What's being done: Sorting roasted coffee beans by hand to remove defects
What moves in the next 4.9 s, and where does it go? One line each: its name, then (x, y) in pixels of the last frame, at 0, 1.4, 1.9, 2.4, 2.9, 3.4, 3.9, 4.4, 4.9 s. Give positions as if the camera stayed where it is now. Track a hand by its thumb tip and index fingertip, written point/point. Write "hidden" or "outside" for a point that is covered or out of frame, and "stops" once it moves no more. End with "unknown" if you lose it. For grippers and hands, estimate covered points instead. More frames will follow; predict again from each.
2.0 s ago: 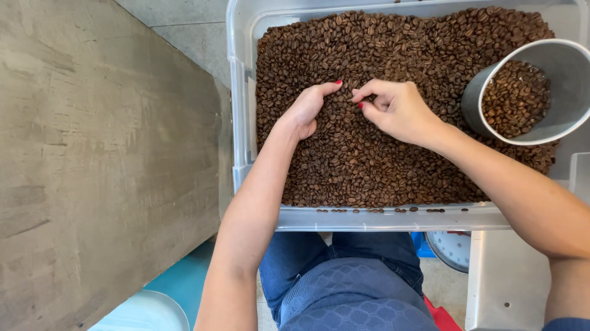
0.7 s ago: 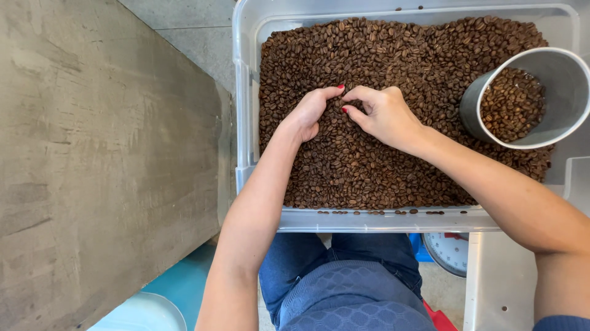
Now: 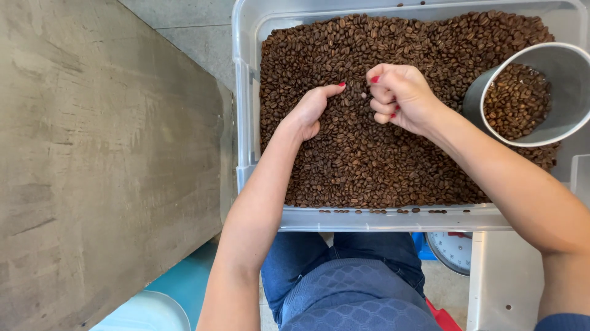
left hand: (346, 84)/(352, 96) (343, 84)/(349, 97) (344, 84)/(350, 97) (346, 84)/(351, 96) (343, 85)/(349, 97) (344, 84)/(349, 96) (342, 88)/(350, 94) (327, 96)/(348, 92) (338, 128)/(353, 129)
right hand: (373, 80)/(366, 79) (363, 119)/(353, 113) (359, 117)/(361, 114) (389, 99)/(378, 109) (369, 111)/(360, 107) (365, 111)/(358, 107) (473, 92)/(478, 96) (515, 105)/(510, 108) (401, 130)/(408, 113)

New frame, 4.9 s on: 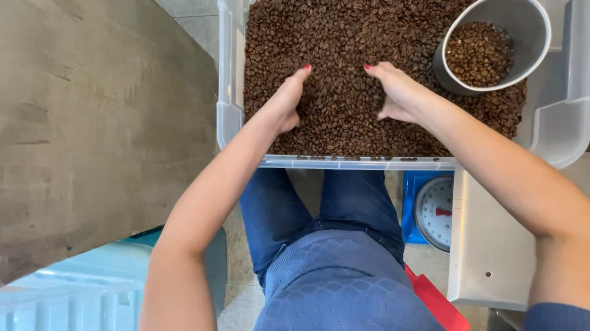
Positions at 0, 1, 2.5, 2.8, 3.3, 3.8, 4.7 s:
left hand: (310, 66)/(327, 78) (325, 65)/(329, 83) (317, 65)/(320, 81) (317, 71)/(325, 84) (314, 67)/(322, 81) (318, 65)/(323, 80) (317, 70)/(329, 80)
right hand: (363, 67)/(376, 65) (376, 76)/(372, 64) (326, 102)/(318, 96) (328, 100)/(323, 101) (322, 105)/(312, 103) (318, 114)/(311, 108) (357, 45)/(345, 45)

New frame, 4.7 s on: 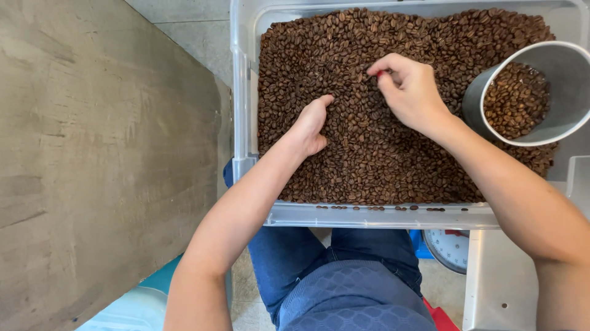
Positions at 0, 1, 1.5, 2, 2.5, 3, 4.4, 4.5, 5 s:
left hand: (330, 98)/(343, 104) (331, 97)/(346, 103) (332, 96)/(346, 104) (338, 92)/(335, 103) (335, 93)/(338, 101) (337, 93)/(343, 100) (338, 90)/(352, 97) stops
right hand: (382, 76)/(367, 75) (382, 70)/(367, 76) (362, 89)/(355, 91) (356, 101)/(346, 97) (377, 78)/(367, 86) (375, 104)/(360, 104) (360, 110)/(347, 109) (352, 110)/(341, 106) (345, 109)/(337, 110)

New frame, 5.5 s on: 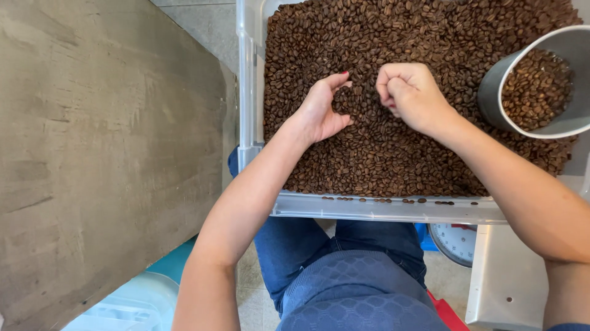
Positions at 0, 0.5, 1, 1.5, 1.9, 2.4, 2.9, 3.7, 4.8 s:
left hand: (350, 71)/(362, 82) (346, 73)/(361, 83) (344, 75)/(357, 84) (344, 77)/(353, 86) (353, 82)/(368, 81) (346, 127)/(355, 126) (357, 121)/(348, 126) (338, 143)/(336, 146) (365, 89)/(388, 102)
right hand: (391, 88)/(382, 102) (379, 112)/(365, 113) (361, 127)/(354, 124) (363, 116)/(354, 116) (546, 53)/(519, 62) (394, 139)/(380, 131) (363, 154)/(356, 145) (379, 162)/(371, 160) (391, 104)/(399, 76)

